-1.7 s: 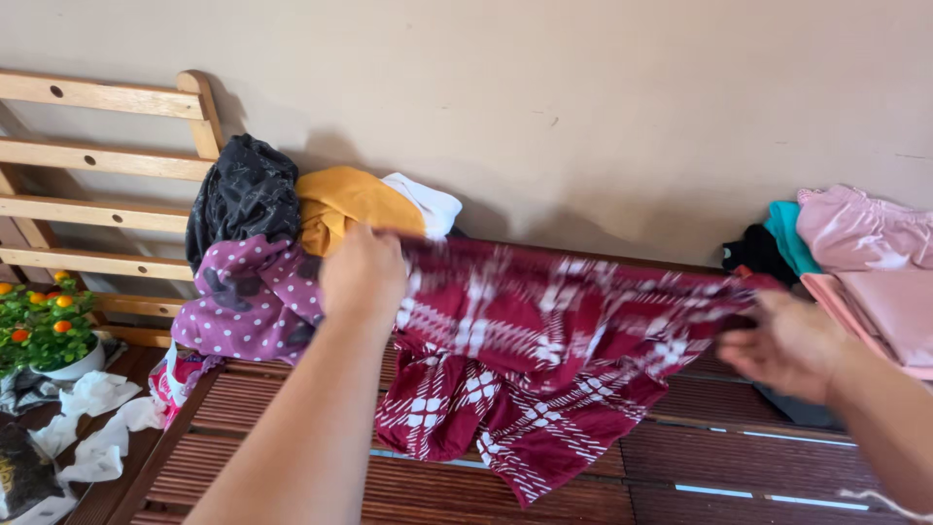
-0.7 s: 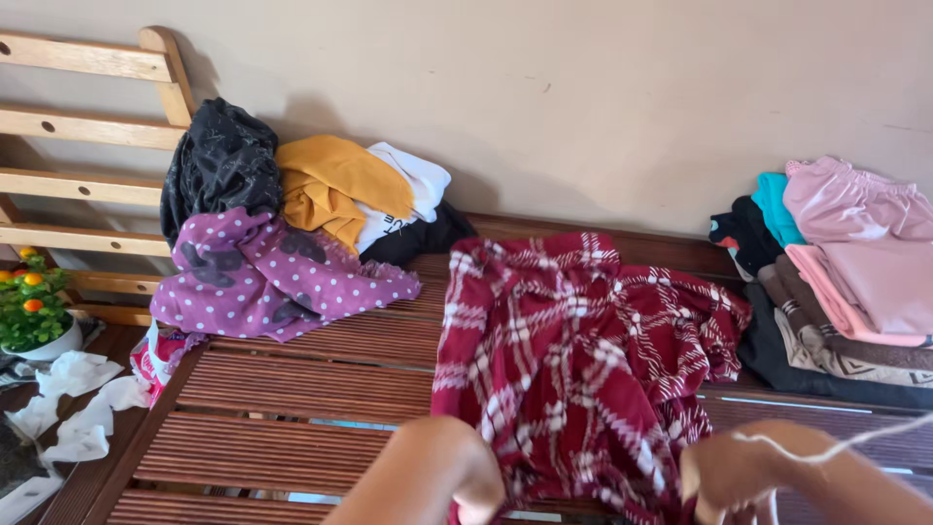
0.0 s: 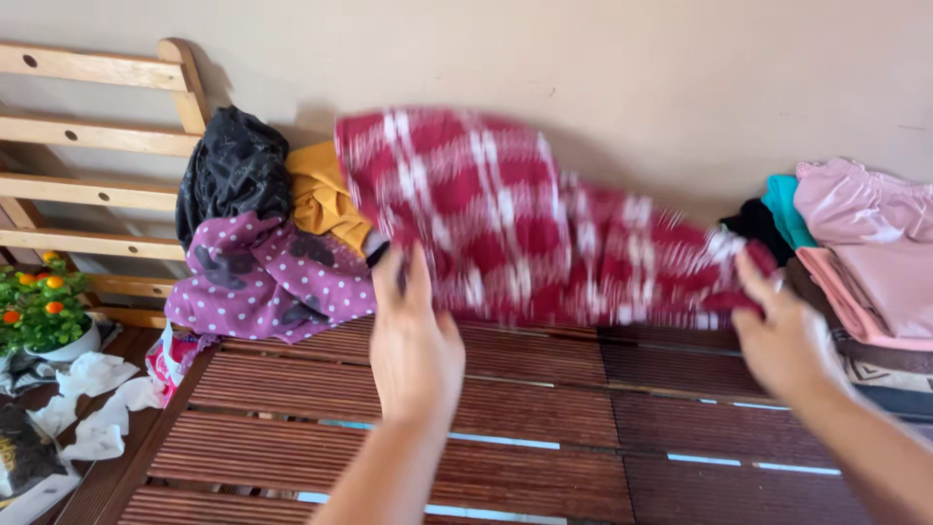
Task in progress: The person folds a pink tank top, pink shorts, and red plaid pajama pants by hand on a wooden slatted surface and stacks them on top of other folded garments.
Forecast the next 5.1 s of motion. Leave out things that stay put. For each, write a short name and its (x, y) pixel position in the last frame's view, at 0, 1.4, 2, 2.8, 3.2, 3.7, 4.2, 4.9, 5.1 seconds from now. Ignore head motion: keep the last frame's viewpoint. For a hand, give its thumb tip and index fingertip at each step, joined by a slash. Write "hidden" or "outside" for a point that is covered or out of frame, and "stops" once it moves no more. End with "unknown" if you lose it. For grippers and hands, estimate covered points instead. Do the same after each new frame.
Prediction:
red plaid pajama pants: (532, 233) (565, 331) (468, 350) (477, 362) (489, 359) (477, 342) (503, 339) (485, 347) (487, 353)
left hand: (435, 313)/(413, 242) (441, 300)/(447, 285) (320, 270)/(306, 248) (483, 303)/(485, 298) (484, 254)/(488, 222) (502, 249)/(490, 228) (506, 218)/(494, 182) (611, 487)/(606, 383) (641, 497)/(624, 394)
right hand: (741, 308)/(741, 252) (548, 502)/(525, 417) (521, 460)/(506, 466) (656, 339)/(651, 354) (598, 327)/(594, 326) (665, 254)/(643, 255) (679, 235)/(719, 230) (778, 425)/(763, 389) (759, 432)/(776, 394)

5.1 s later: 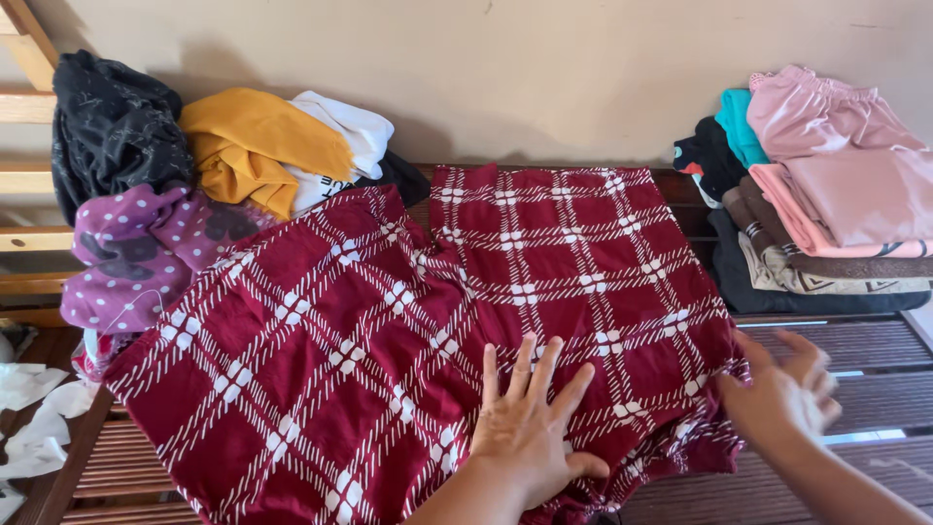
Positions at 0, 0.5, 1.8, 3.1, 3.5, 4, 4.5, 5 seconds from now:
red plaid pajama pants: (437, 335) (452, 360) (525, 314) (577, 308) (579, 290) (537, 317) (546, 325) (531, 318)
left hand: (610, 478)/(585, 367) (332, 317)/(304, 310) (324, 79)/(279, 79) (443, 275)/(413, 282) (468, 236)/(439, 225) (393, 233)/(365, 205) (424, 186)/(391, 163) (398, 176)/(396, 169)
right hand: (719, 383)/(733, 342) (542, 391)/(532, 321) (480, 391)/(469, 378) (673, 380)/(683, 340) (578, 429)/(584, 370) (510, 428)/(505, 411) (587, 210)/(582, 205) (645, 204)/(653, 191)

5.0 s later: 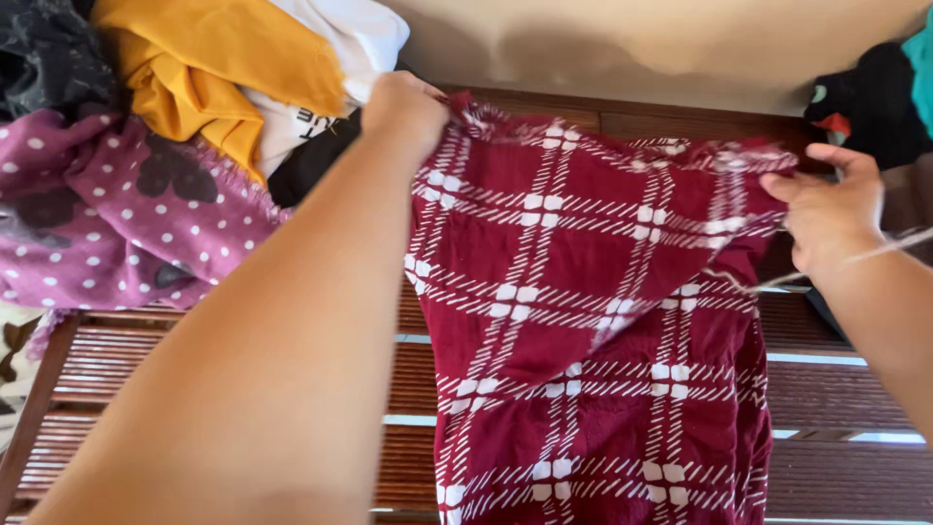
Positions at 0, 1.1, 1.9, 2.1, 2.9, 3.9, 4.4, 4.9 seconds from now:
red plaid pajama pants: (598, 314) (602, 304) (602, 304) (602, 304) (601, 315) (590, 224) (592, 222) (597, 222)
left hand: (444, 108)/(443, 96) (484, 104)/(446, 42) (547, 468)/(560, 387) (496, 456)/(529, 399) outside/(550, 517) (494, 325)/(467, 300) (531, 309)/(477, 276) (526, 253)/(507, 230)
right hand: (786, 172)/(804, 154) (770, 160)/(791, 115) (766, 492)/(683, 420) (786, 498)/(710, 419) outside (792, 351)/(792, 300) (717, 302)/(745, 281) (724, 198)/(720, 189)

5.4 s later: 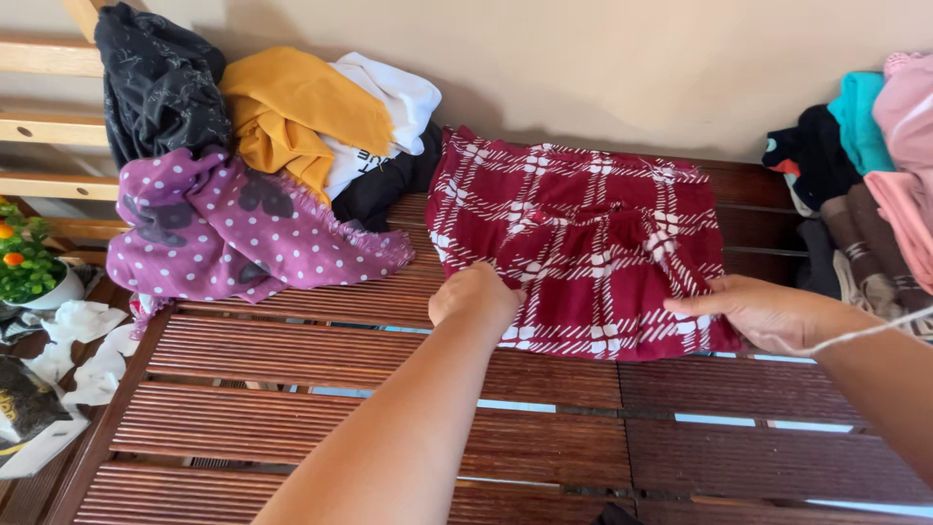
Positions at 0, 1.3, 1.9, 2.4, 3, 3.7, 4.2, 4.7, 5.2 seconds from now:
red plaid pajama pants: (580, 248) (597, 339) (594, 316) (667, 328) (639, 335) (645, 345) (637, 340) (647, 345) (597, 354)
left hand: (526, 291)/(486, 279) (531, 436)/(479, 424) (473, 261)/(427, 239) (628, 230)/(577, 190) (590, 318)/(572, 282) (594, 361)/(584, 322) (541, 355)/(570, 309) (529, 393)/(611, 382) (468, 401)/(524, 390)
right hand: (674, 298)/(659, 309) (755, 426)/(765, 387) (473, 432)/(499, 408) (608, 412)/(613, 422) (632, 274)/(615, 261) (615, 273)/(597, 260) (660, 277)/(645, 234) (715, 509)/(672, 390) (666, 479)/(618, 408)

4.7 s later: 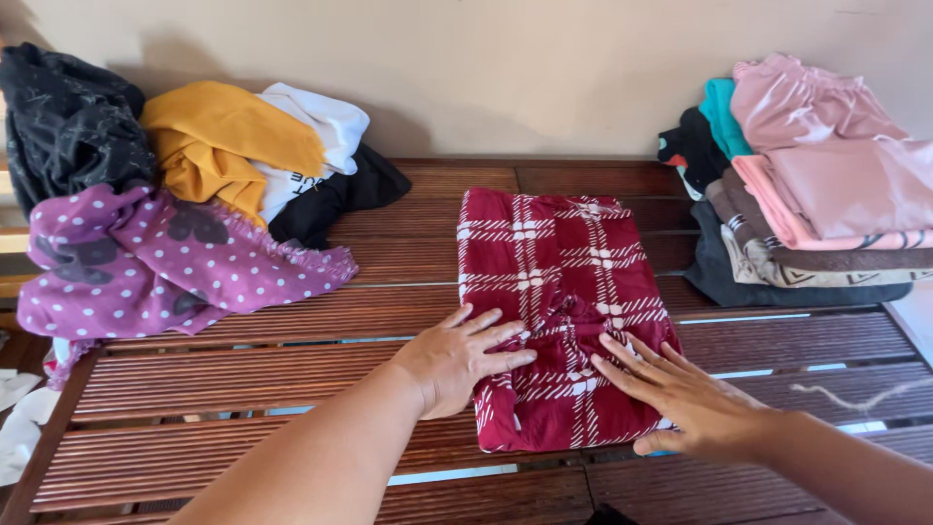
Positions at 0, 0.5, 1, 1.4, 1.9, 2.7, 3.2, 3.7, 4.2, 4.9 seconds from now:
red plaid pajama pants: (561, 318) (520, 331) (484, 344) (510, 329) (501, 292) (502, 282) (490, 304) (490, 304) (499, 310) (563, 292)
left hand: (466, 376)/(536, 356) (409, 389)/(461, 373) (359, 451)/(439, 395) (421, 345)/(428, 348) (419, 303)/(408, 305) (412, 264)/(393, 266) (414, 254)/(374, 225) (455, 305)/(415, 259) (449, 331)/(405, 277) (505, 264)/(510, 271)
right hand: (630, 451)/(587, 356) (589, 433)/(544, 378) (589, 446)/(524, 398) (600, 317)/(575, 325) (584, 268)/(592, 229) (564, 250)/(554, 225) (552, 266)/(551, 236) (529, 317)/(542, 271) (582, 341)/(588, 301) (680, 240)/(654, 235)

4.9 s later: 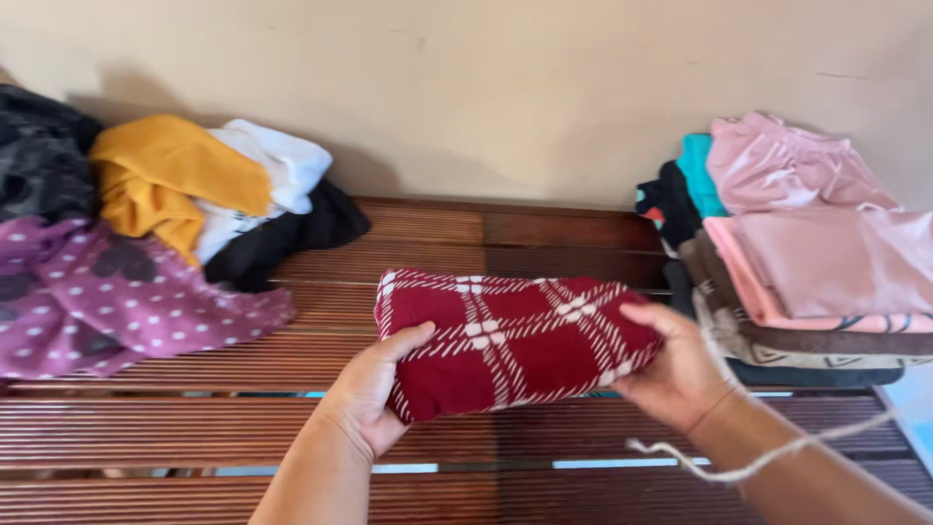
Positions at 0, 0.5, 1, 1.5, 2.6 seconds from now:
red plaid pajama pants: (513, 343) (893, 157) (826, 236) (787, 238) (787, 238)
left hand: (431, 319)/(446, 322) (847, 151)/(798, 154) (796, 224)/(743, 202) (862, 227)/(795, 190) (445, 371)/(456, 363)
right hand: (631, 304)/(607, 293) outside outside (814, 242)/(831, 194) (459, 373)/(433, 340)

